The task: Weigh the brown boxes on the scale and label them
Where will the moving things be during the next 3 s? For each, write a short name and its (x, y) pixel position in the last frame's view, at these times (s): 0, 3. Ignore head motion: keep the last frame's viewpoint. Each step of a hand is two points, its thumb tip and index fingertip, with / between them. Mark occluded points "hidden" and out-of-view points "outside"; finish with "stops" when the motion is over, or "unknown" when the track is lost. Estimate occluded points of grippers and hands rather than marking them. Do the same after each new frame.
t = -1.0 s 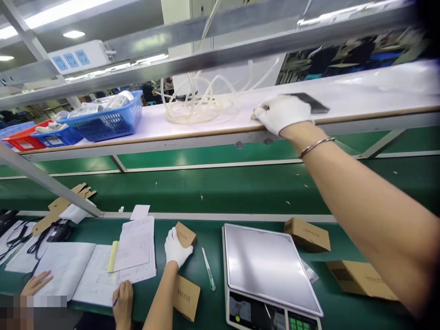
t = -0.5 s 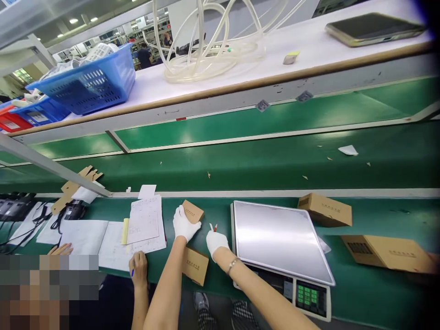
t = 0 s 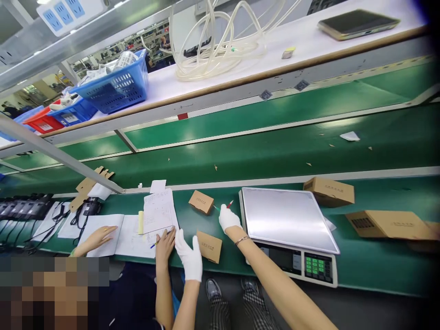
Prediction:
red pen: (230, 204) (325, 129)
small gray label: (301, 85) (289, 139)
right hand: (218, 217)/(222, 214) (304, 129)/(300, 137)

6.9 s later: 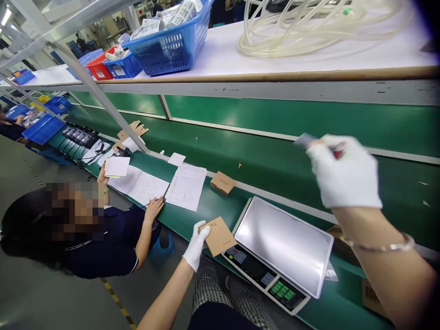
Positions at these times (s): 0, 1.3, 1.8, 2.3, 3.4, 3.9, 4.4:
small brown cardboard box: (219, 236) (229, 244) (211, 201) (220, 190) stops
small brown cardboard box: (342, 244) (342, 244) (342, 244) (342, 244) (289, 245) (283, 242) (308, 245)
red pen: hidden hidden (308, 254) hidden outside outside outside
left hand: (207, 225)/(206, 223) (227, 237)/(216, 225) (208, 209)/(200, 199) (220, 202)/(208, 192) (187, 199)/(185, 197) (170, 197)/(174, 200) (236, 210)/(235, 201)

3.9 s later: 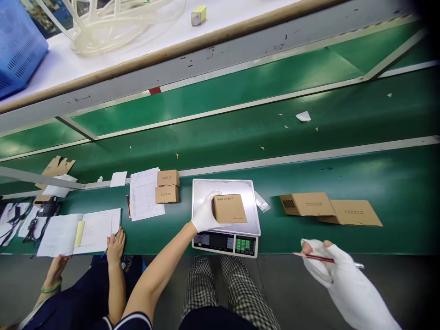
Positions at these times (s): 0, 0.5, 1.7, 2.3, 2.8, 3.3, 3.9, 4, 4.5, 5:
red pen: (335, 241) (338, 252) (288, 231) (246, 218) (247, 217) (248, 218) (249, 220) (250, 219) (251, 220) (275, 219)
left hand: (118, 231)/(126, 232) (171, 212)/(171, 203) (213, 229)/(217, 221) (229, 221)/(229, 222) (227, 220)/(230, 220) (225, 220)/(230, 216) (226, 220)/(230, 218) (226, 220)/(230, 218) (226, 221)/(229, 222) (227, 223)/(230, 219)

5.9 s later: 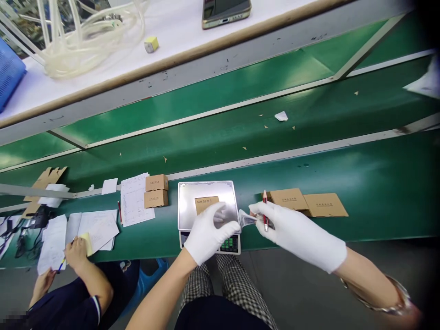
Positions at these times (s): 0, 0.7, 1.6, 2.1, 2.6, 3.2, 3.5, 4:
red pen: (265, 211) (276, 230) (230, 252) (218, 253) (217, 249) (231, 217) (219, 205) (216, 201)
strip of label stickers: (246, 218) (224, 228) (206, 236) (200, 229) (201, 237) (191, 237) (208, 233) (212, 234)
small gray label: hidden hidden hidden hidden hidden (212, 223) (208, 213) (206, 213)
left hand: (232, 223)/(227, 210) (213, 227)/(213, 234) (206, 243)/(217, 250) (195, 239)/(205, 250) (194, 240)/(204, 253) (183, 238)/(198, 230) (205, 247)/(208, 239) (205, 244)/(209, 235)
right hand: (261, 217)/(255, 218) (241, 230)/(242, 231) (215, 247)/(211, 246) (204, 246)/(201, 240) (205, 244)/(200, 240) (216, 224)/(218, 227) (210, 208)/(215, 212) (208, 209)/(212, 212)

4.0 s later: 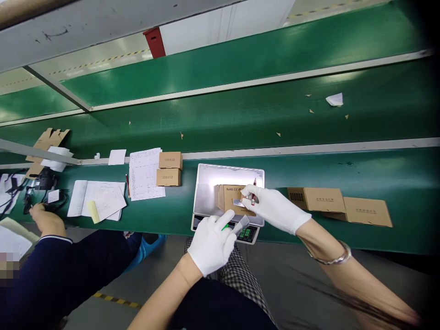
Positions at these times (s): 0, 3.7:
small brown cardboard box: (317, 200) (307, 207)
red pen: (254, 191) (325, 199)
strip of label stickers: (241, 225) (234, 261)
left hand: (233, 236)/(236, 226) (223, 268)/(228, 249)
right hand: (242, 199)/(245, 202) (310, 219)/(314, 211)

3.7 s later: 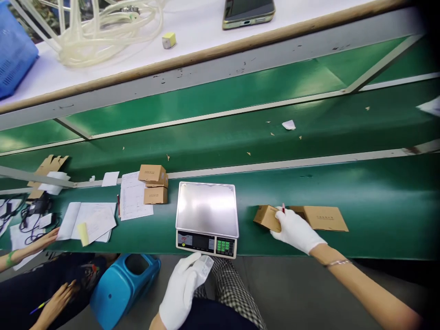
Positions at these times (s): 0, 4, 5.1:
small brown cardboard box: (270, 218) (208, 207) (210, 207)
red pen: (284, 210) (243, 226) (223, 217)
left hand: (192, 275)/(199, 258) (200, 277)/(194, 270) (209, 247)/(206, 237)
right hand: (275, 229)/(278, 222) (232, 223)/(236, 221) (217, 213)/(218, 213)

